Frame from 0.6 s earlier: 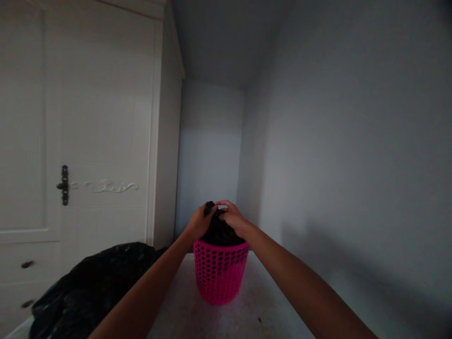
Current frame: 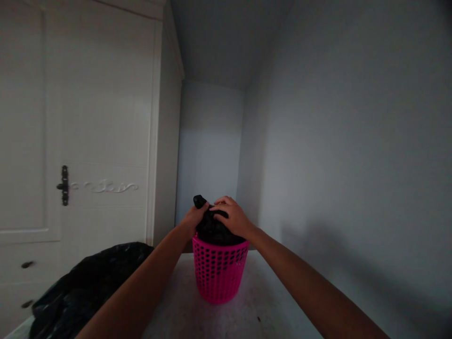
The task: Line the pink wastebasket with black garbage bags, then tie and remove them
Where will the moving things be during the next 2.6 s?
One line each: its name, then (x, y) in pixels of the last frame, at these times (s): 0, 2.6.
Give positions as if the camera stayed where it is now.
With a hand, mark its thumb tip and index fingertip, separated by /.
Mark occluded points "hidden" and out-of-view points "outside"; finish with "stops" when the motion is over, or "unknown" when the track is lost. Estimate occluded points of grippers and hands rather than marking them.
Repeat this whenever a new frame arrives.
filled black garbage bag: (217, 227) (294, 248)
right hand: (215, 216)/(208, 212) (296, 226)/(298, 223)

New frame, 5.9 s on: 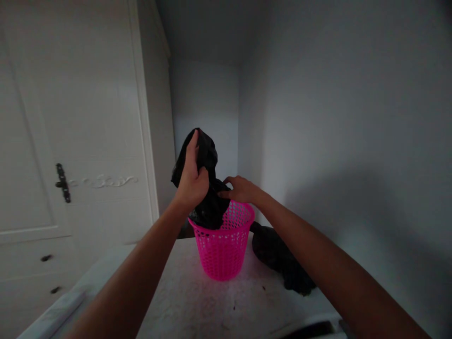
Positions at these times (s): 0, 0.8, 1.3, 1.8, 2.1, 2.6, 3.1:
empty black garbage bag: (203, 184) (224, 175) (221, 182) (231, 188) (231, 182) (235, 205) (227, 212)
left hand: (209, 168)/(202, 131) (207, 206)/(206, 190) (194, 174)/(190, 173) (230, 215)/(229, 209) (227, 212)/(222, 201) (217, 220)/(216, 219) (217, 221)/(220, 219)
right hand: (218, 193)/(220, 184) (243, 160)/(237, 158) (249, 167)/(244, 170) (227, 150)/(223, 159) (243, 150)/(241, 149) (245, 198)/(244, 196) unknown

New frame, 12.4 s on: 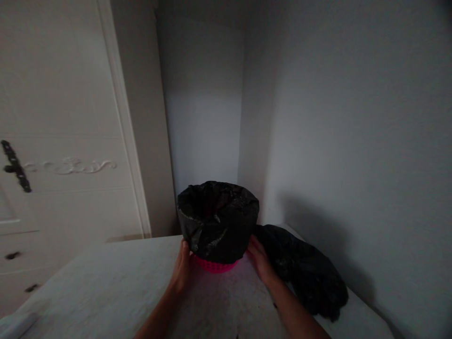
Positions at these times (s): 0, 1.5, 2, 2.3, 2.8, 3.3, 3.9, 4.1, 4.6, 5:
pink perforated wastebasket: (215, 264) (217, 263) (217, 264) (220, 269) (223, 290) (217, 314) outside stops
empty black garbage bag: (217, 222) (217, 222) (218, 223) (216, 221) (214, 217) (217, 209) (218, 207) (217, 207) (217, 199) (209, 192)

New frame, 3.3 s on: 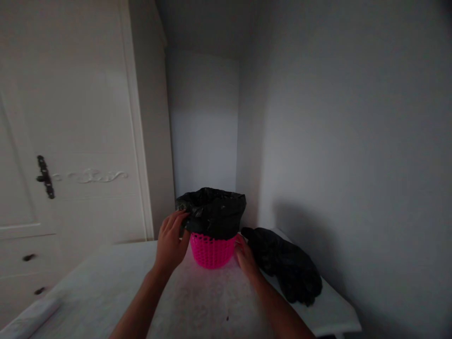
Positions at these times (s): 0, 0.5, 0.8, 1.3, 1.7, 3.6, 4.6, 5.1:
pink perforated wastebasket: (206, 259) (199, 267) stops
filled black garbage bag: (285, 263) (285, 263) (285, 263) (285, 263) (285, 263) (285, 263) (281, 179) (225, 194)
empty black garbage bag: (213, 212) (214, 210) (212, 210) (211, 203) (204, 198) (68, 301) stops
left hand: (187, 226)/(190, 214) (189, 213)/(189, 215) (189, 215)/(187, 208) (192, 218)/(188, 203) (198, 220)/(192, 206) (156, 274)/(151, 247) (200, 240)/(215, 232) (200, 243)/(215, 235)

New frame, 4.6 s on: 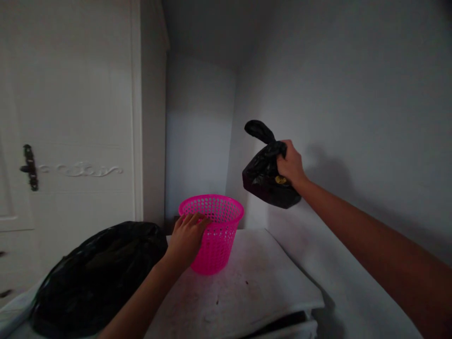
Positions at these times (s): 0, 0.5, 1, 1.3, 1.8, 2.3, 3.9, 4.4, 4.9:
filled black garbage bag: (270, 177) (222, 188) (217, 207) (219, 208) (221, 208) (222, 209) (220, 212) (211, 218) (209, 226)
left hand: (198, 229)/(211, 223) (199, 231)/(212, 225) (196, 206)/(196, 200) (202, 199)/(205, 196) (204, 201)/(203, 199) (206, 198)/(202, 191) (177, 232)/(174, 211) (178, 210)/(179, 211) (177, 213)/(175, 212)
right hand: (277, 154)/(275, 146) (227, 164)/(227, 159) (205, 198)/(204, 193) (209, 197)/(207, 193) (215, 191)/(217, 193) (218, 201)/(216, 196) (260, 207)/(253, 202) (237, 198)/(234, 205) unknown

